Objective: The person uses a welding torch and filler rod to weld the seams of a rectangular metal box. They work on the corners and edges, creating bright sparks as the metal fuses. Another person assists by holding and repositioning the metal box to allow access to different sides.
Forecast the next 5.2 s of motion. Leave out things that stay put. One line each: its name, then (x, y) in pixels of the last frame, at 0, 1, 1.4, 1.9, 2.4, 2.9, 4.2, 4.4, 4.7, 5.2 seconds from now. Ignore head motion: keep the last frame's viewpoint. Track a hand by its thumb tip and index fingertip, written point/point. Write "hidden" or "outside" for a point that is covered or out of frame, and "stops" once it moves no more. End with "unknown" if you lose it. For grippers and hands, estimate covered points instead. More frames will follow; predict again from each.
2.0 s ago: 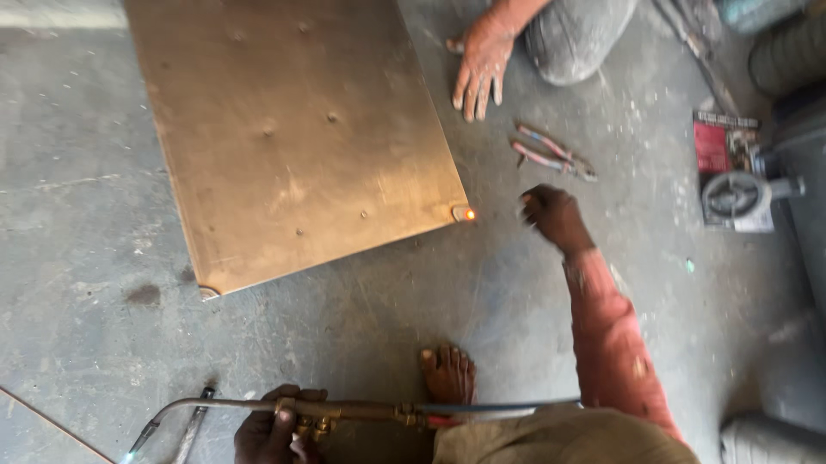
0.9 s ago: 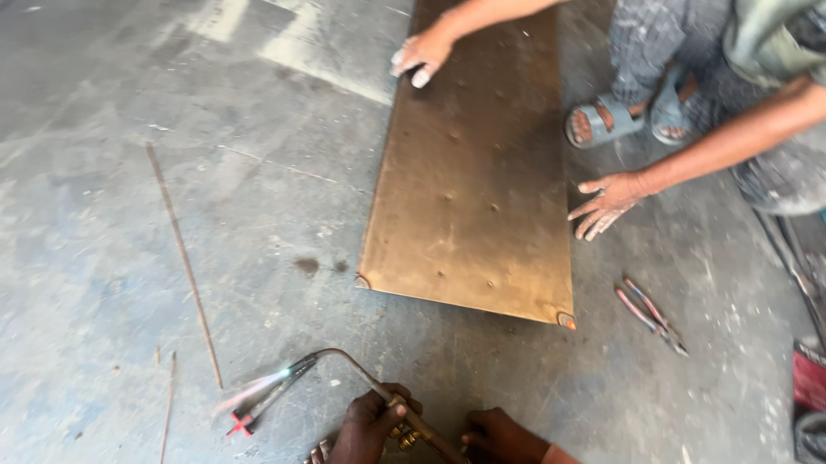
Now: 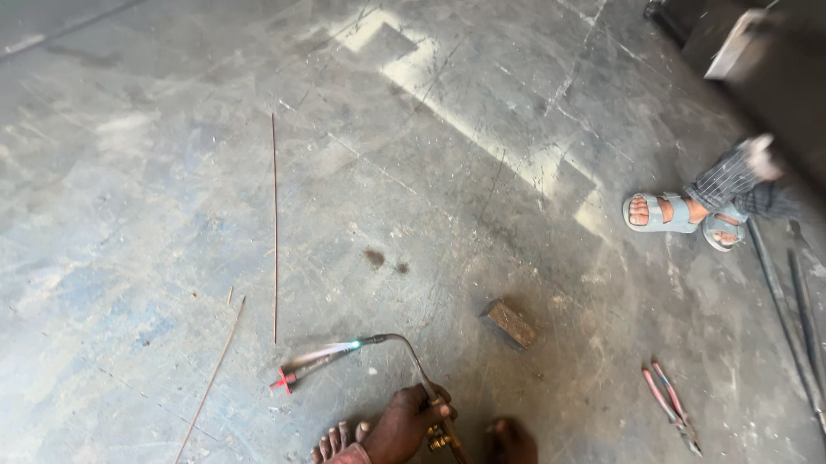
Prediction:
gas welding torch: (432, 394) (396, 416) (406, 423) (395, 428) (398, 431) (391, 436) (466, 417) (462, 406) (477, 380) (475, 377)
thin copper-colored filler rod: (210, 384) (210, 384) (210, 384) (210, 384) (210, 384) (210, 384) (210, 384) (210, 384) (200, 462) hidden
small rusty brown block: (510, 324) (528, 318) (518, 342) stops
left hand: (448, 408)/(448, 401) (409, 424)/(411, 421) (412, 430)/(418, 433) (402, 432)/(406, 432) (406, 439)/(411, 439) (398, 442)/(403, 446) outside outside outside outside
right hand: (499, 406)/(493, 408) (514, 340)/(542, 327) outside/(515, 461) (497, 388)/(490, 384) (493, 326)/(498, 323) (449, 271)/(455, 272) (466, 452)/(458, 439) (457, 441)/(460, 433) (462, 407)/(477, 412) (462, 404)/(476, 410)

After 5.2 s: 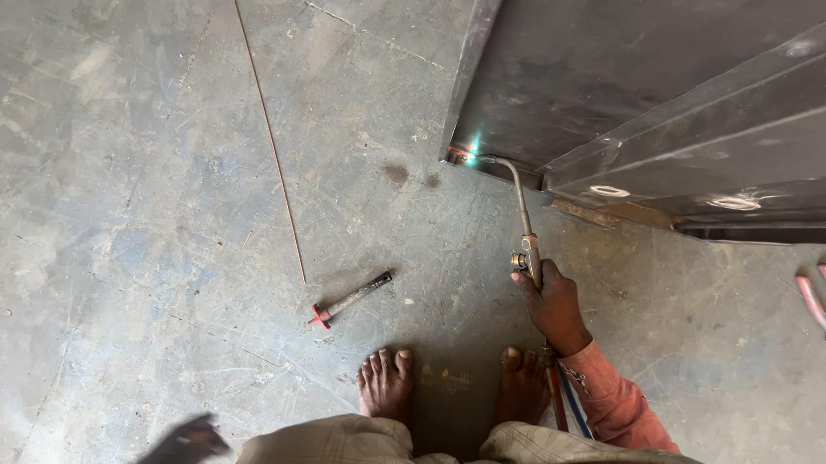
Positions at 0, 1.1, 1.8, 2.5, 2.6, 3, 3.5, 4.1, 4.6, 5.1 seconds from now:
thin copper-colored filler rod: hidden (283, 271) (327, 271) (330, 272) (327, 272) (305, 280) (295, 281) (291, 285) stops
left hand: (404, 360)/(399, 342) (321, 251)/(310, 250) (358, 255)/(336, 260) (363, 257)/(342, 260) (361, 258)/(340, 261) (352, 256)/(332, 259) (354, 248)/(334, 253) (358, 249)/(337, 254) stops

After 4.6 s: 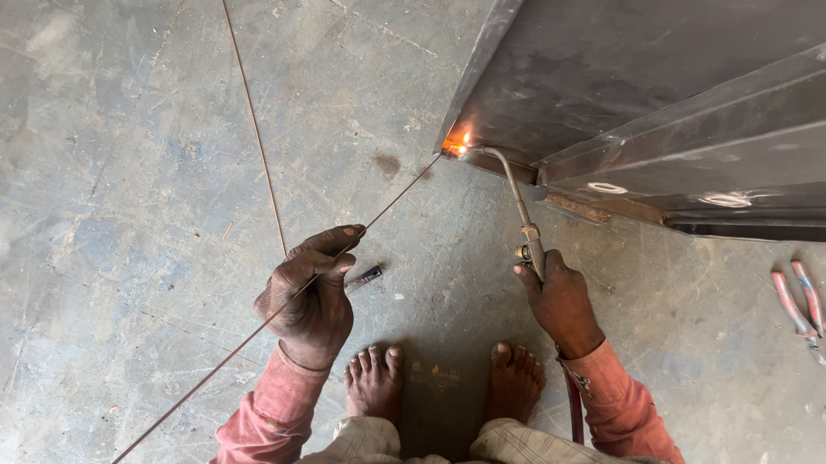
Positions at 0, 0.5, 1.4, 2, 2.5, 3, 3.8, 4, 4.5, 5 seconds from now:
thin copper-colored filler rod: (279, 309) (279, 311) (278, 312) (275, 308) (297, 306) (299, 307) (303, 308) (303, 309) (309, 314) (313, 320)
left hand: (356, 257)/(334, 261) (355, 258)/(336, 263) (356, 253)/(338, 258) (364, 250)/(331, 256) (377, 241)/(348, 252) (380, 240)/(351, 252) (383, 243)/(354, 253) (381, 243)/(353, 254) (387, 243)/(359, 254) (396, 242)/(365, 259)

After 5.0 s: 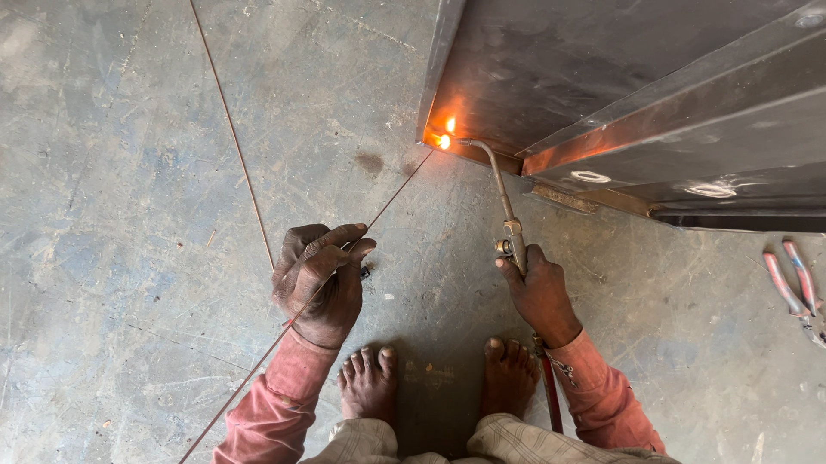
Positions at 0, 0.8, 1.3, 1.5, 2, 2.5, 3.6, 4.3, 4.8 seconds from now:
thin copper-colored filler rod: (296, 317) (297, 318) (297, 319) (300, 316) (303, 315) (307, 312) (313, 307) stops
left hand: (376, 237)/(346, 254) (378, 237)/(348, 255) (380, 235)/(352, 254) (382, 235)/(354, 254) (384, 235)/(352, 253) (387, 237)/(357, 252) (390, 233)/(360, 248) stops

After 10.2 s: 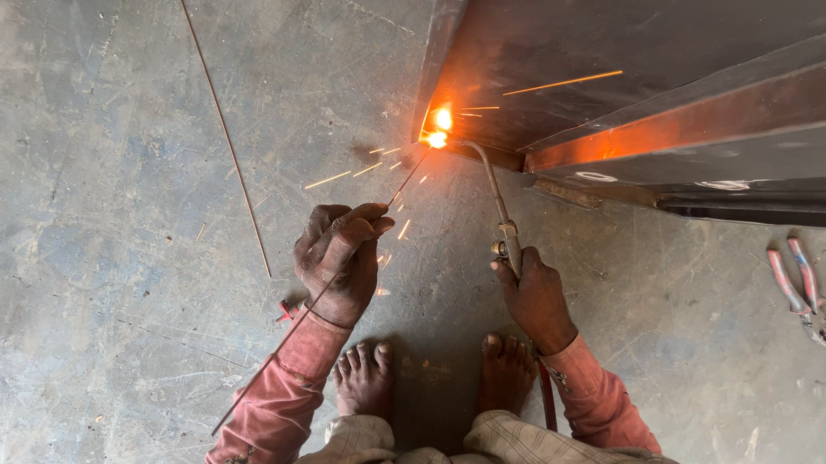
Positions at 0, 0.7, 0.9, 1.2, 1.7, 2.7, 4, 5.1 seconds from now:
gas welding torch: (508, 229) (506, 230) (507, 230) (511, 231) (512, 230) (512, 228) (514, 228) (540, 289)
thin copper-colored filler rod: (320, 293) (317, 291) (306, 300) (290, 314) (283, 313) (289, 306) (284, 312) (171, 382)
left hand: (395, 220)/(375, 227) (391, 219)/(371, 226) (389, 220)/(366, 229) (374, 223)/(352, 237) (368, 221)/(338, 240) (363, 220)/(338, 240) (366, 229)/(331, 249) (287, 265)/(272, 253)
right hand: (494, 265)/(515, 268) (493, 266)/(514, 268) (494, 265)/(514, 269) (497, 264)/(516, 264) (499, 264)/(520, 267) (497, 263)/(519, 267) (498, 262)/(521, 267) (525, 320)/(542, 320)

